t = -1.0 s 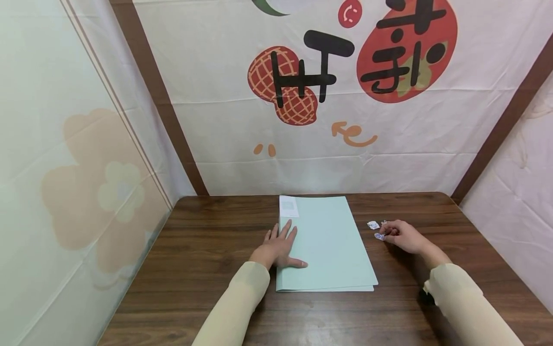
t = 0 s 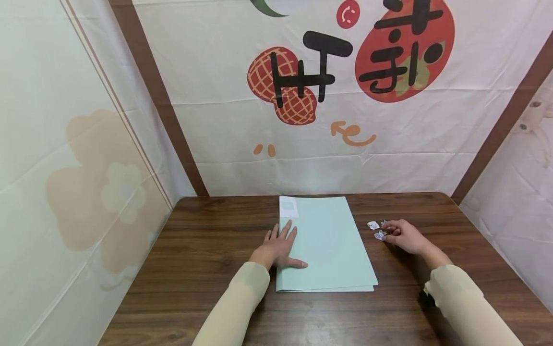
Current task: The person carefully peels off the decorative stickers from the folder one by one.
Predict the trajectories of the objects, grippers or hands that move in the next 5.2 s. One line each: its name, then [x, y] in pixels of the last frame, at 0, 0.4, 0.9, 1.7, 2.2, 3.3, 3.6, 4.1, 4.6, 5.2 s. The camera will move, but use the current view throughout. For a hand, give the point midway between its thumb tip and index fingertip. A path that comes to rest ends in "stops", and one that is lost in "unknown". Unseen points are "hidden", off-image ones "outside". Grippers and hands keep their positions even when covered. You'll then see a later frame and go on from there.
right hand: [370, 234] [370, 234] [369, 234] [332, 238] [327, 242] [326, 241] [327, 241] [317, 241] [294, 253] [298, 253]

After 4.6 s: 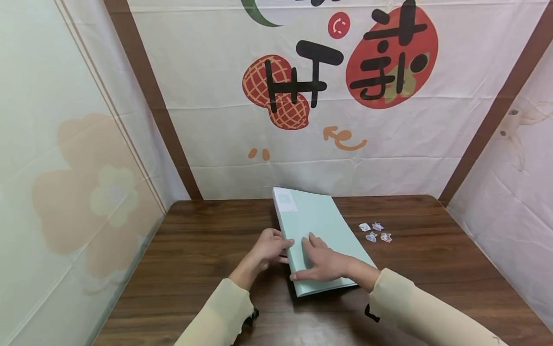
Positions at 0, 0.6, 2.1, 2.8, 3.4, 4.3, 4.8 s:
mint green folder: [318, 239] [319, 235] [308, 206] [303, 222] [303, 243] stops
left hand: [280, 240] [284, 233] [261, 227] [253, 228] [257, 242] [255, 244] [272, 247]
right hand: [287, 254] [292, 253] [324, 211] [329, 231] [327, 250] [328, 247] [328, 244]

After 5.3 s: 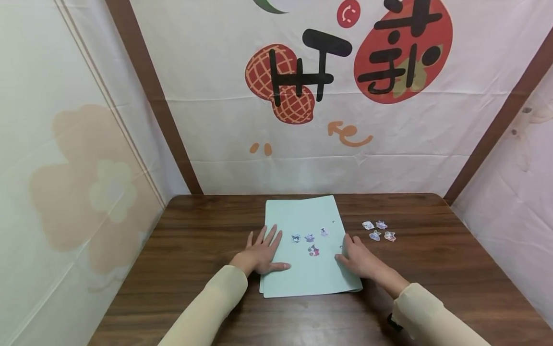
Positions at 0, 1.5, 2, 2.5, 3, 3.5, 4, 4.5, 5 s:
right hand: [331, 244] [313, 227] stops

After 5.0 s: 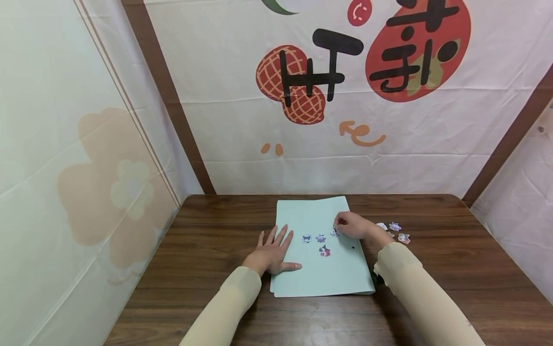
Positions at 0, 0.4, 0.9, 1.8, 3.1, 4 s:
white and lilac cartoon sticker: [334, 233] [334, 233] [335, 233] [335, 232] [387, 238] [417, 245]
right hand: [325, 226] [325, 226] [325, 225] [326, 224] [376, 232] [407, 243]

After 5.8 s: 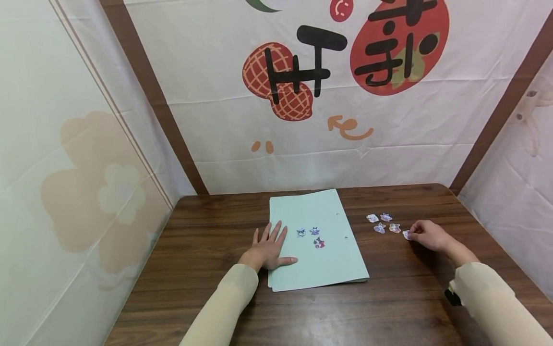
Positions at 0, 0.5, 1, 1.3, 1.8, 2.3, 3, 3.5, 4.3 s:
right hand: [397, 235] [395, 234] [398, 236] [400, 235] [399, 236] [398, 234] [370, 225] [330, 226] [307, 238]

